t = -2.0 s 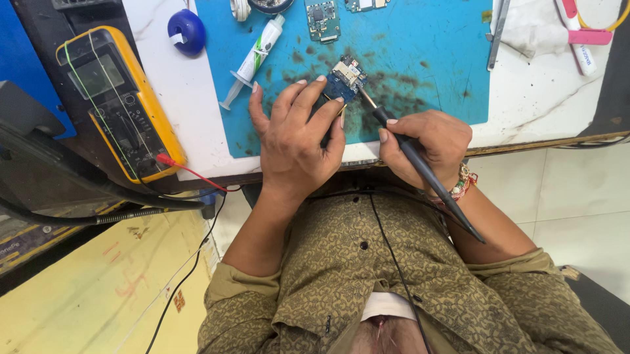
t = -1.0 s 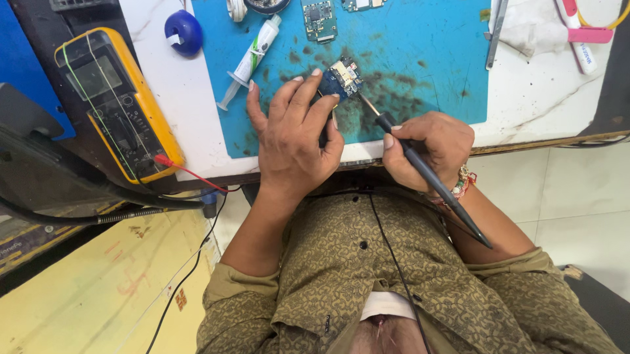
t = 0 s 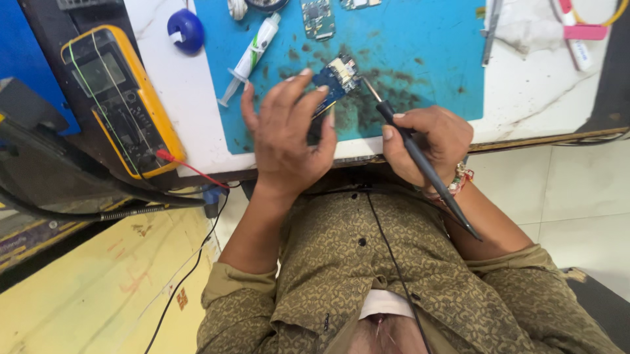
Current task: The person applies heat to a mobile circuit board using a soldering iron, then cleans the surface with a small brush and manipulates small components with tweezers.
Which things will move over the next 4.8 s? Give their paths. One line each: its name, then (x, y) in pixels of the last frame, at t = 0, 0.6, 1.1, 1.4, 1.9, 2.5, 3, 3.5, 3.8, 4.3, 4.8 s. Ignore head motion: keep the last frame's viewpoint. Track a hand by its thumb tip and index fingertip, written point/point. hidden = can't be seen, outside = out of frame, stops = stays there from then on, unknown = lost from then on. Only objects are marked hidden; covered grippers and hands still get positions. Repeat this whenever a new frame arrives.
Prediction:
black soldering iron: (414, 151) (440, 77) (434, 55) stops
flux syringe with green and white label: (253, 57) (250, 59) (253, 68) (221, 51) (276, 46) (282, 55) (285, 57) (289, 61) (300, 67) (303, 65) (260, 61)
metal tweezers: (491, 30) (491, 30) (478, 55) (471, 68) (372, 86) (369, 80) (368, 82) (380, 90) (405, 91) (401, 70) (418, 102)
left hand: (329, 117)/(322, 89) (270, 89)/(240, 58) (260, 82)/(242, 62) (235, 79)/(225, 50) (283, 60)/(272, 33) (284, 65)/(281, 42) (289, 67)/(285, 45) (284, 74)/(283, 45) (281, 81)/(290, 52) (283, 79)/(289, 47) (262, 83)/(243, 51)
right hand: (389, 125)/(403, 120) (448, 64)/(439, 50) outside (510, 37)/(505, 9) (351, 91)/(360, 65) (349, 79)/(351, 59) (346, 81)/(349, 62) (349, 85)/(352, 69) (370, 82)/(374, 71) (396, 73)/(389, 52) (405, 102)/(404, 82)

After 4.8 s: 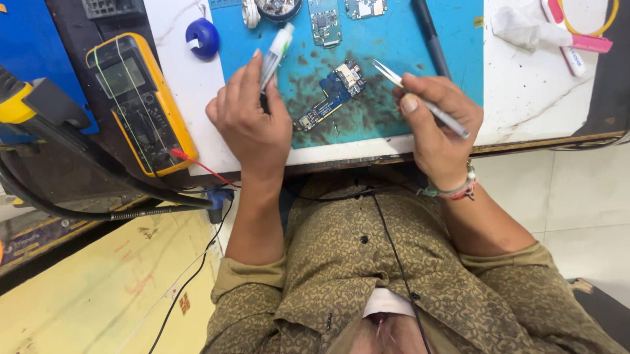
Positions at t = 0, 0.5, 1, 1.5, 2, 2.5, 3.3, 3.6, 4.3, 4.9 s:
flux syringe with green and white label: (272, 61) (257, 65) stops
metal tweezers: (421, 99) (397, 123) (395, 125) (388, 127) (387, 128) (385, 128) (386, 128) (384, 127) (446, 72) (454, 34)
left hand: (273, 82)/(256, 51) (346, 118)/(332, 84) (343, 115)/(333, 82) (343, 114)/(334, 90) stops
right hand: (409, 99)/(408, 80) (388, 117)/(390, 105) (386, 118)/(385, 111) (383, 121)/(379, 110) (379, 123)/(376, 111) (379, 125)/(376, 113) (380, 124)/(376, 112) (379, 124)/(377, 114) (435, 85)/(440, 74) (442, 74)/(436, 60)

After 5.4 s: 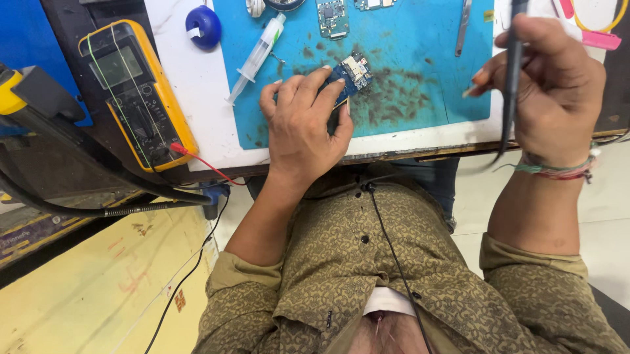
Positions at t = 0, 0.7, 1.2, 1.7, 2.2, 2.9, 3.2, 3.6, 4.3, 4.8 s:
black soldering iron: (514, 59) (442, 102) (495, 106) (425, 133) (412, 129) (410, 125) stops
right hand: (514, 69)/(518, 36) (441, 112)/(431, 100) (497, 83)/(480, 102) (409, 122)/(417, 112) (396, 123)/(409, 120) (393, 122)/(405, 119) stops

